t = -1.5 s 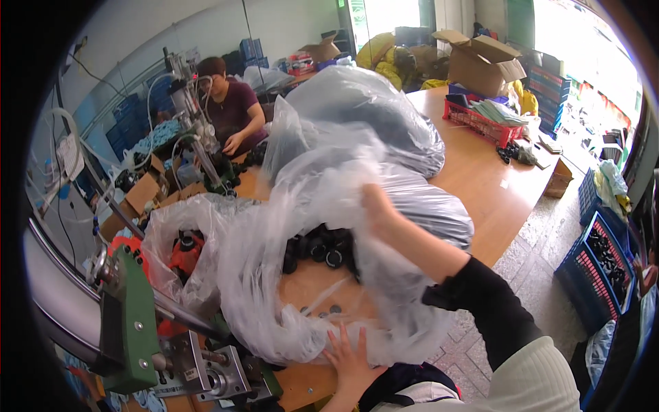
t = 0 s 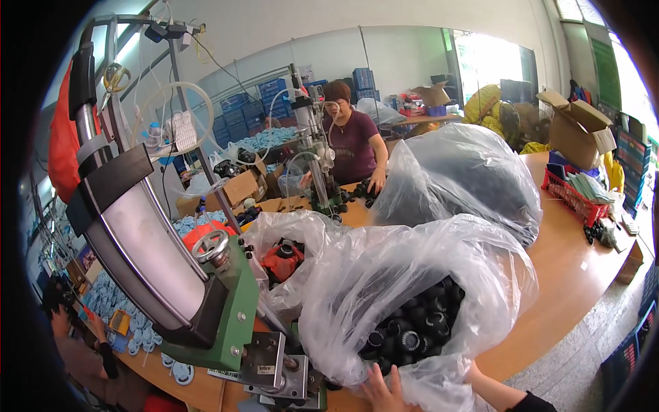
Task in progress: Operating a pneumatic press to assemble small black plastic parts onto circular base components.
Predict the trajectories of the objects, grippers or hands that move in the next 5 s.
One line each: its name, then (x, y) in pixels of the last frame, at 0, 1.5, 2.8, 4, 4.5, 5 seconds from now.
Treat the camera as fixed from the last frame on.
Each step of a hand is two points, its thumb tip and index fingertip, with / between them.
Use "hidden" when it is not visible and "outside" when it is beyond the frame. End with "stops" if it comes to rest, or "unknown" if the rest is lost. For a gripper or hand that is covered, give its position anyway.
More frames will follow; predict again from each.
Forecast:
black plastic cap: hidden (445, 335) (283, 369) (280, 368) outside hidden
black plastic cap: hidden hidden hidden (367, 362) (293, 369) (300, 361)
left hand: (414, 395)/(393, 367) (400, 397)/(397, 383) outside (292, 357)/(268, 351) outside (269, 388)/(264, 384)
right hand: (458, 342)/(464, 321) (446, 347)/(453, 324) (290, 383)/(292, 361) (351, 386)/(350, 360) (283, 381)/(287, 358) (396, 359)/(392, 333)

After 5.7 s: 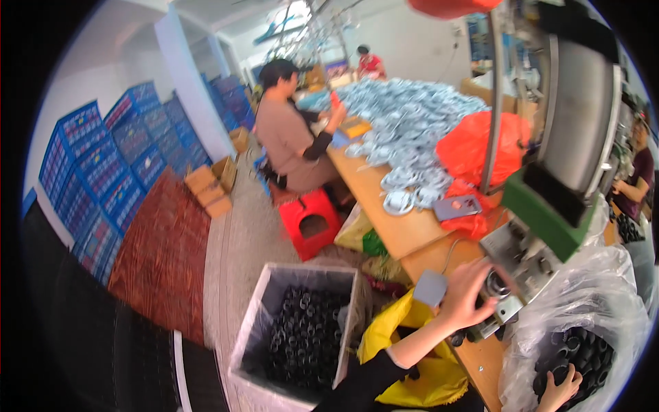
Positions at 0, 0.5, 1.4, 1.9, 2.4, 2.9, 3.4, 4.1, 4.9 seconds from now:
black plastic cap: (559, 375) (561, 342) (499, 280) (497, 280) (497, 280) (497, 280) (491, 284) (325, 306) hidden
black plastic cap: hidden hidden hidden hidden hidden hidden (551, 357) (485, 286) (510, 280)
left hand: (492, 293)/(487, 264) (510, 289)/(502, 269) (421, 288)/(419, 274) (431, 280)/(431, 268) (433, 283)/(435, 268) (430, 283)/(432, 268) (499, 294)/(493, 261) (343, 302)/(325, 294) (453, 280)/(451, 267)
right hand: (553, 368)/(571, 368) (555, 351)/(572, 335) (491, 283)/(502, 277) (495, 377)/(510, 360) outside (460, 381)/(478, 363) (544, 361)/(562, 347) (490, 288)/(504, 275) (568, 357)/(579, 336)

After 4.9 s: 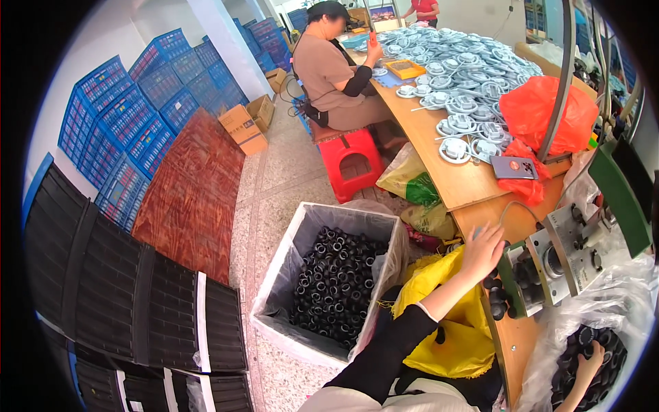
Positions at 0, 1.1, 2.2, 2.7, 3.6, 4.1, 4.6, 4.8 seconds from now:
black plastic cap: (587, 348) (548, 266) hidden (357, 268) hidden hidden hidden hidden
black plastic cap: hidden hidden (573, 348) (534, 263) stops
black plastic cap: hidden hidden hidden hidden (572, 338) (570, 345) (571, 352) (572, 360)
left hand: (501, 247)/(501, 232) (392, 251)/(377, 237) (566, 258)/(561, 240) (369, 265)/(352, 260) (486, 242)/(486, 233) (494, 309)/(492, 299) (493, 328)/(493, 321) (493, 314)/(489, 308)
right hand: (580, 361)/(595, 342) (542, 274)/(555, 268) (568, 356)/(592, 343) (534, 274)/(552, 258) (567, 339)/(580, 336) (564, 344)/(576, 344) (562, 356)/(576, 355) (562, 362)/(577, 362)

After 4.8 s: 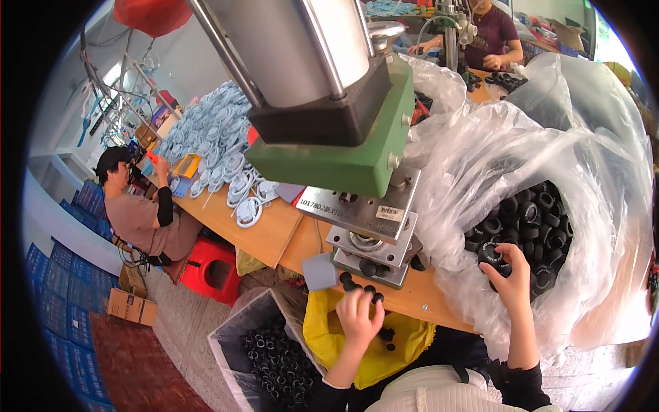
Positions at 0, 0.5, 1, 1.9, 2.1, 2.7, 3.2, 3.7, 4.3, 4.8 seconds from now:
black plastic cap: (366, 240) (366, 240) (366, 240) (277, 328) hidden hidden hidden hidden hidden hidden
black plastic cap: (492, 255) (484, 255) (482, 260) (367, 245) (367, 242) hidden hidden (265, 342) hidden hidden
black plastic cap: hidden hidden hidden hidden hidden (459, 243) (456, 254) (359, 243) (348, 246) (348, 240)
black plastic cap: hidden hidden hidden hidden hidden hidden hidden hidden (484, 260) (492, 248)
bunch of small black discs: (360, 290) (373, 302) hidden hidden hidden hidden hidden hidden hidden hidden
left hand: (382, 299)/(373, 299) (371, 286)/(361, 282) (382, 310)/(373, 311) (285, 318)/(269, 319) (278, 315)/(249, 315) (316, 259)/(314, 249) (376, 217)/(358, 205) (267, 334)/(254, 341) (321, 262)/(316, 253) (364, 234)/(342, 213)
right hand: (485, 266)/(500, 251) (479, 270)/(493, 252) (477, 275)/(492, 253) (363, 254)/(372, 233) (363, 249)/(368, 225) (461, 256)/(467, 246) (451, 277)/(471, 241) (361, 247)/(365, 225) (485, 270)/(492, 250) (490, 261)/(507, 231)

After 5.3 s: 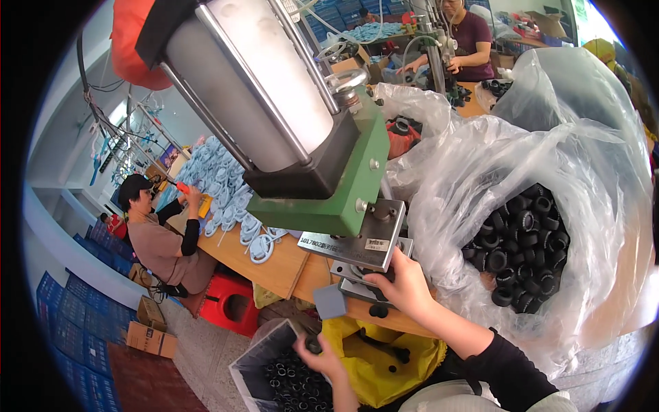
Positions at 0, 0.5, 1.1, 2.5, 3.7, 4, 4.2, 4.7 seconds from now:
black plastic cap: (372, 271) (378, 259) (378, 259) hidden hidden hidden hidden hidden
black plastic cap: hidden hidden (510, 278) (357, 269) (359, 264) (310, 339) hidden hidden
black plastic cap: hidden hidden hidden hidden (435, 270) (377, 269) (368, 265) (369, 268)
left hand: (320, 336)/(302, 336) (346, 289)/(340, 279) (345, 290)/(337, 281) (324, 296)/(314, 284) (378, 250)/(352, 243) (319, 329)/(304, 330) (299, 352)/(275, 362) (333, 292)/(328, 283)
right hand: (367, 277)/(378, 248) (490, 271)/(494, 251) (509, 281)/(515, 266) (418, 294)/(424, 261) (428, 293)/(438, 260) (373, 282)/(384, 252) (364, 269)/(372, 244) (489, 274)/(498, 258)

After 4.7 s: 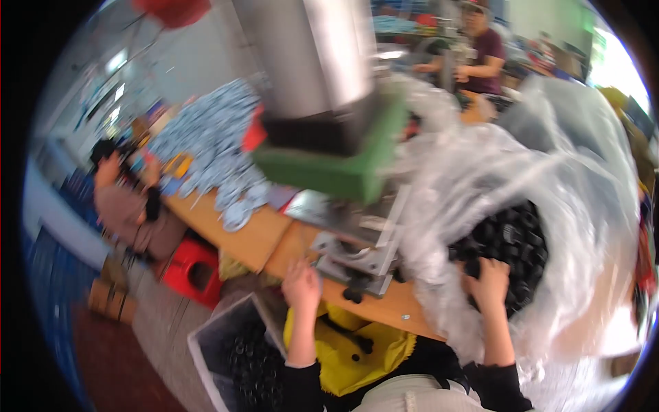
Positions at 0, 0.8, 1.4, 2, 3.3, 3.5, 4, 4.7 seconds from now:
black plastic cap: (352, 250) (379, 233) hidden hidden hidden hidden hidden hidden
black plastic cap: (473, 268) (471, 262) (364, 250) hidden (246, 363) hidden hidden hidden
black plastic cap: hidden hidden hidden (466, 271) (355, 254) (351, 251) (341, 252) hidden
left hand: (312, 269)/(307, 260) (379, 236)/(351, 225) (269, 311)/(257, 306) (305, 264)/(299, 256) (254, 356)/(231, 363) (270, 315)/(254, 314) (310, 264)/(308, 254) (371, 229)/(354, 214)
right hand: (472, 277)/(482, 263) (467, 275)/(476, 249) (360, 260)/(371, 240) (471, 286)/(483, 267) (354, 265)/(370, 233) (350, 253)/(355, 234) (434, 272)/(441, 256) (485, 271)/(484, 248)

